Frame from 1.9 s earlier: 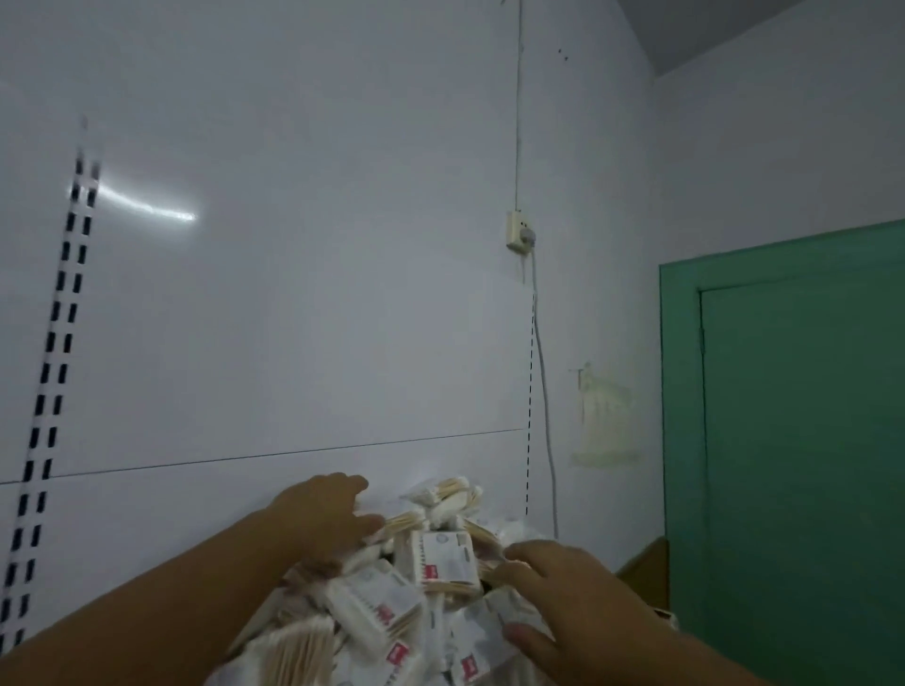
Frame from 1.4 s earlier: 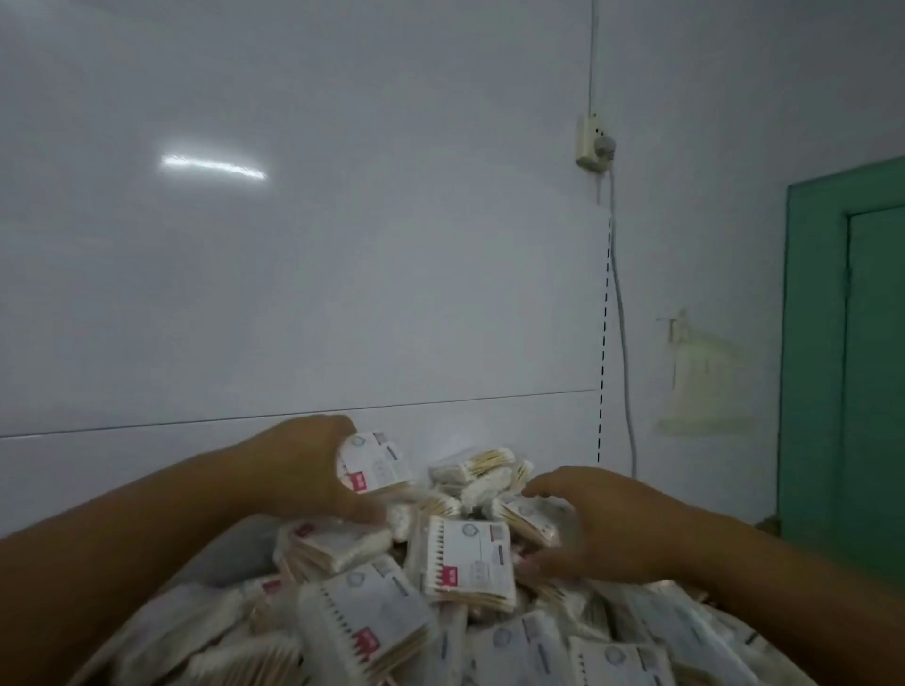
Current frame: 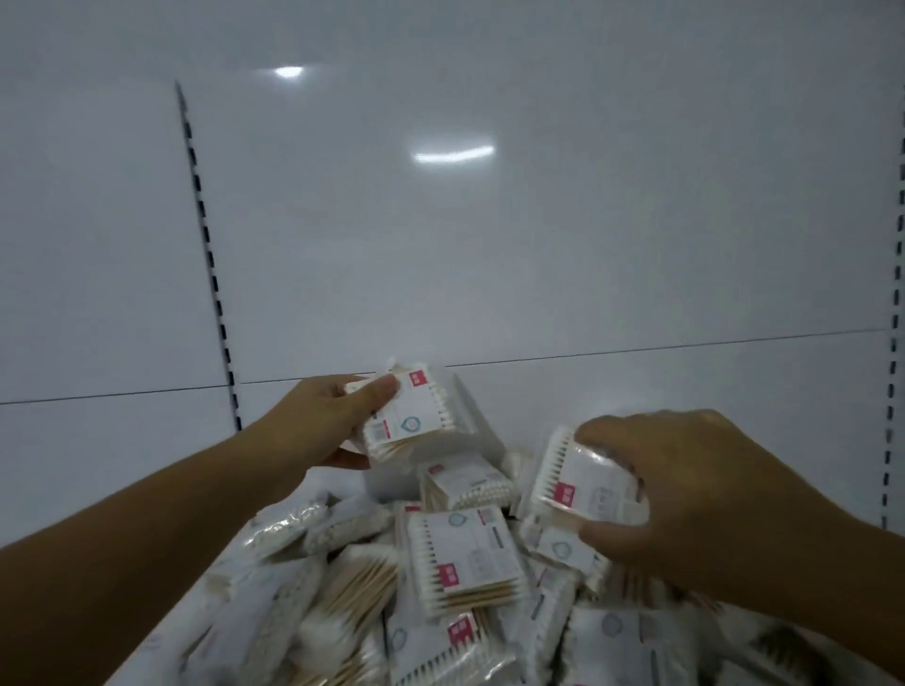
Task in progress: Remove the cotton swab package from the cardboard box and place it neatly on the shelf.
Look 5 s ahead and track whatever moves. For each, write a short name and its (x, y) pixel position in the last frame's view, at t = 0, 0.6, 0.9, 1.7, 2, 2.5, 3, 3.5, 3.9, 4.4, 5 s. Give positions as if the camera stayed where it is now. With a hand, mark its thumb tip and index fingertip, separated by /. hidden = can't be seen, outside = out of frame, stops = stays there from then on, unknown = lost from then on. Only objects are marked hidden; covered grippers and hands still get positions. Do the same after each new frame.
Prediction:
cotton swab pack with red logo: (587, 485) outside outside outside outside outside outside outside stops
cotton swab pack with red logo: (407, 410) outside outside outside outside outside outside outside outside outside outside
cotton swab pack with red logo: (396, 441) hidden hidden hidden hidden outside outside outside outside outside outside
left hand: (393, 379)/(403, 394) outside unknown
right hand: (559, 529)/(546, 432) outside unknown

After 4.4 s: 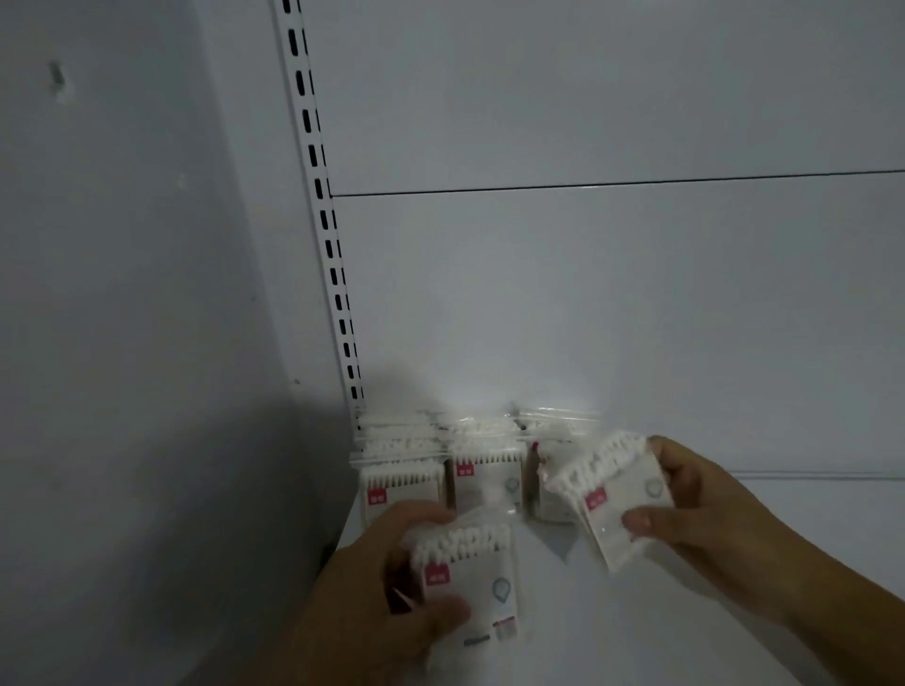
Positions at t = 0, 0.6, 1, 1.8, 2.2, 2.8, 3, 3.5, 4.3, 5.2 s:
cotton swab pack with red logo: (617, 499) (589, 496) (588, 503) hidden hidden hidden hidden hidden hidden hidden
cotton swab pack with red logo: (468, 588) (507, 498) (519, 501) hidden hidden hidden hidden hidden hidden hidden
left hand: (466, 630)/(454, 514) (476, 527)/(485, 449) (496, 566)/(498, 454) outside unknown
right hand: (613, 548)/(612, 483) (582, 514)/(614, 499) (589, 502)/(590, 479) outside unknown

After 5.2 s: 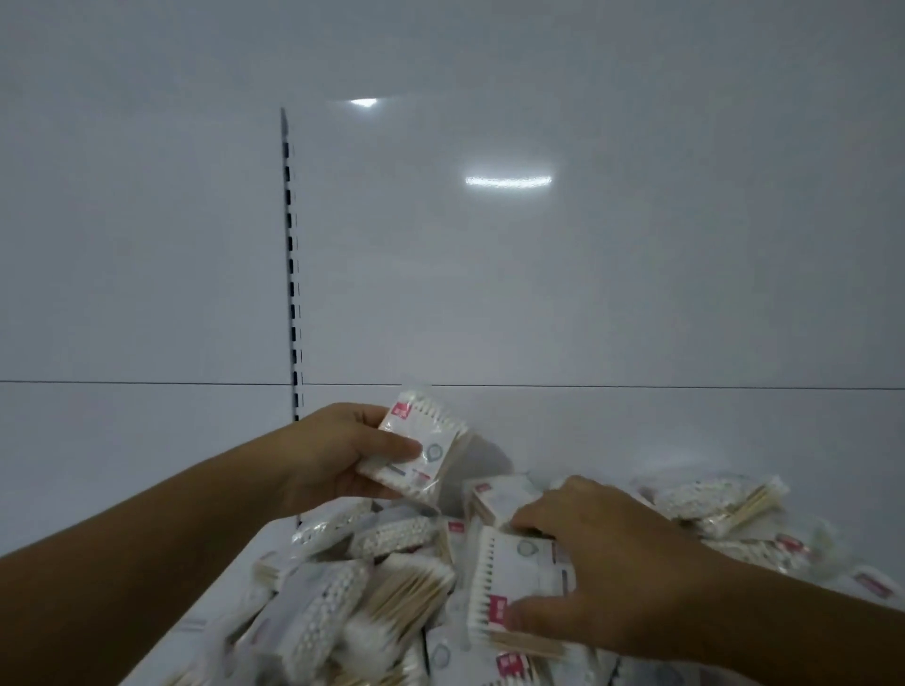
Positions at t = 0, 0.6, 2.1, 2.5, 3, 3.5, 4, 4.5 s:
cotton swab pack with red logo: (520, 587) (418, 427) outside outside outside outside outside outside
cotton swab pack with red logo: (421, 444) (366, 403) hidden outside outside outside outside outside
left hand: (417, 461)/(428, 446) (405, 434)/(408, 409) outside outside outside outside outside outside
right hand: (493, 618)/(492, 512) (428, 452)/(452, 380) outside outside outside outside outside outside

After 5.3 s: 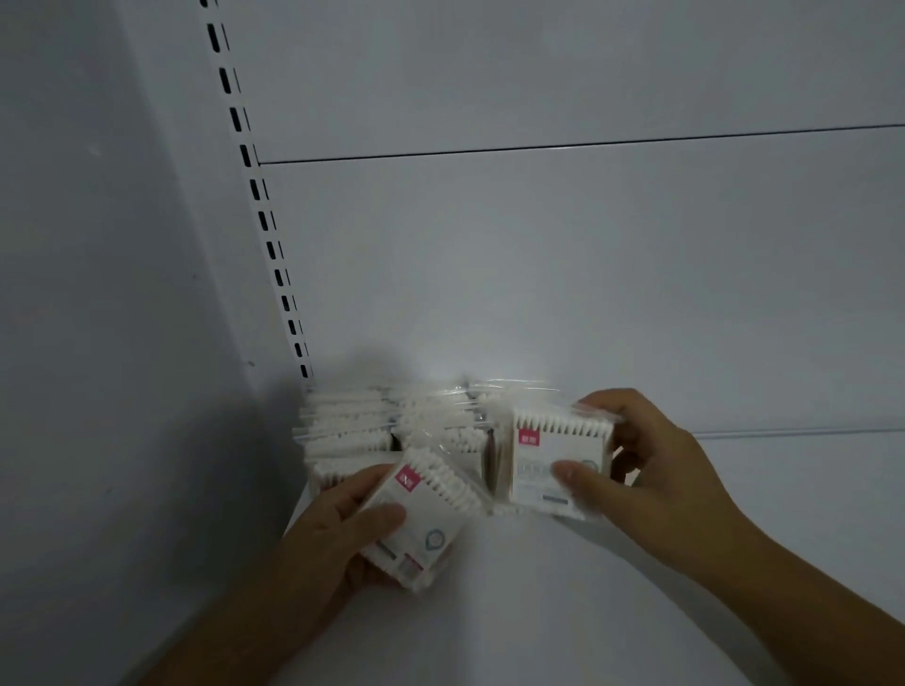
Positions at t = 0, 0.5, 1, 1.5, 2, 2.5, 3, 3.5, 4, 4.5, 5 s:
cotton swab pack with red logo: (557, 460) (544, 492) (537, 510) (537, 510) (537, 510) hidden hidden hidden hidden hidden hidden
cotton swab pack with red logo: (421, 518) (424, 520) (447, 460) (426, 494) (443, 521) hidden hidden hidden hidden hidden hidden
cotton swab pack with red logo: hidden hidden (350, 505) (369, 495) hidden hidden hidden hidden hidden hidden hidden
left hand: (400, 522)/(426, 483) (404, 537)/(426, 481) (385, 502)/(392, 420) (393, 511)/(384, 404) (523, 424)/(505, 325) outside unknown
right hand: (556, 469)/(573, 423) (528, 469)/(540, 433) (464, 453)/(461, 407) (462, 505)/(457, 453) (657, 476)/(638, 391) unknown

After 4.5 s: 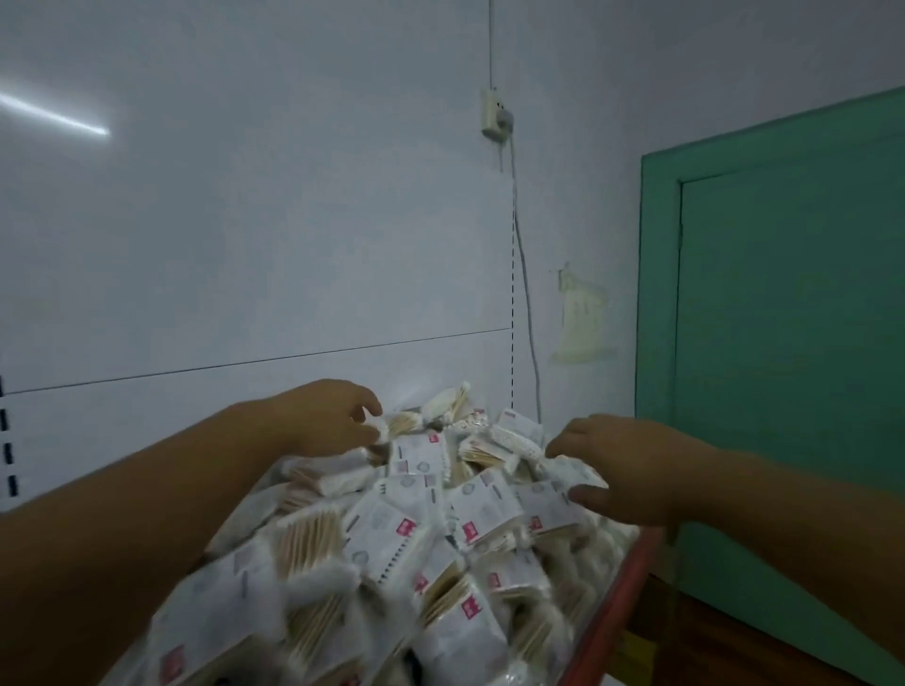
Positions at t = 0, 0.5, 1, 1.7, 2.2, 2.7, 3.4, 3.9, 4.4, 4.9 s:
cotton swab pack with red logo: hidden hidden (349, 463) (349, 463) (336, 466) (167, 458) hidden hidden hidden hidden
cotton swab pack with red logo: hidden hidden hidden (317, 383) (192, 446) outside hidden hidden hidden hidden
left hand: (381, 429)/(384, 410) (411, 412)/(415, 404) (367, 348)/(380, 373) (322, 355)/(306, 372) (181, 443)/(157, 450) outside unknown
right hand: (552, 482)/(529, 439) (435, 411)/(420, 383) (390, 383)/(366, 348) (339, 397)/(307, 372) (333, 501)/(310, 472) (156, 474)/(167, 470) unknown

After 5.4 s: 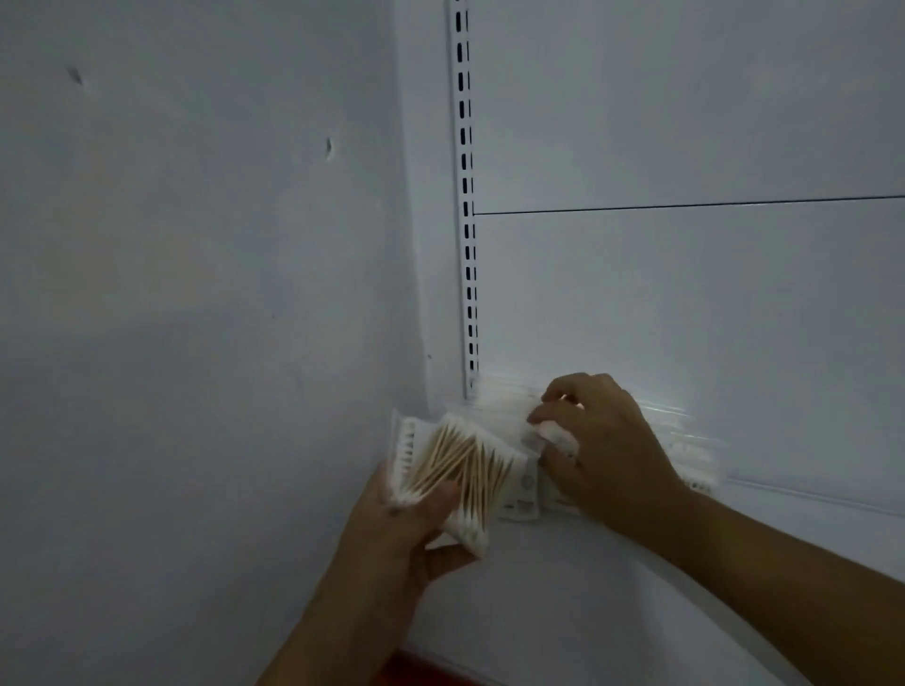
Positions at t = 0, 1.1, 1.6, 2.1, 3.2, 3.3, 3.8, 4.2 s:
cotton swab pack with red logo: (465, 475) (632, 479) (637, 478) (626, 488) hidden hidden hidden hidden
cotton swab pack with red logo: (413, 455) (486, 464) (552, 517) (693, 491) hidden hidden hidden hidden
left hand: (479, 505)/(456, 454) (479, 471)/(478, 446) (535, 512)/(547, 487) (569, 515)/(568, 423) unknown
right hand: (524, 445)/(533, 436) (626, 458)/(650, 451) (597, 464)/(612, 441) (679, 481)/(711, 456) unknown

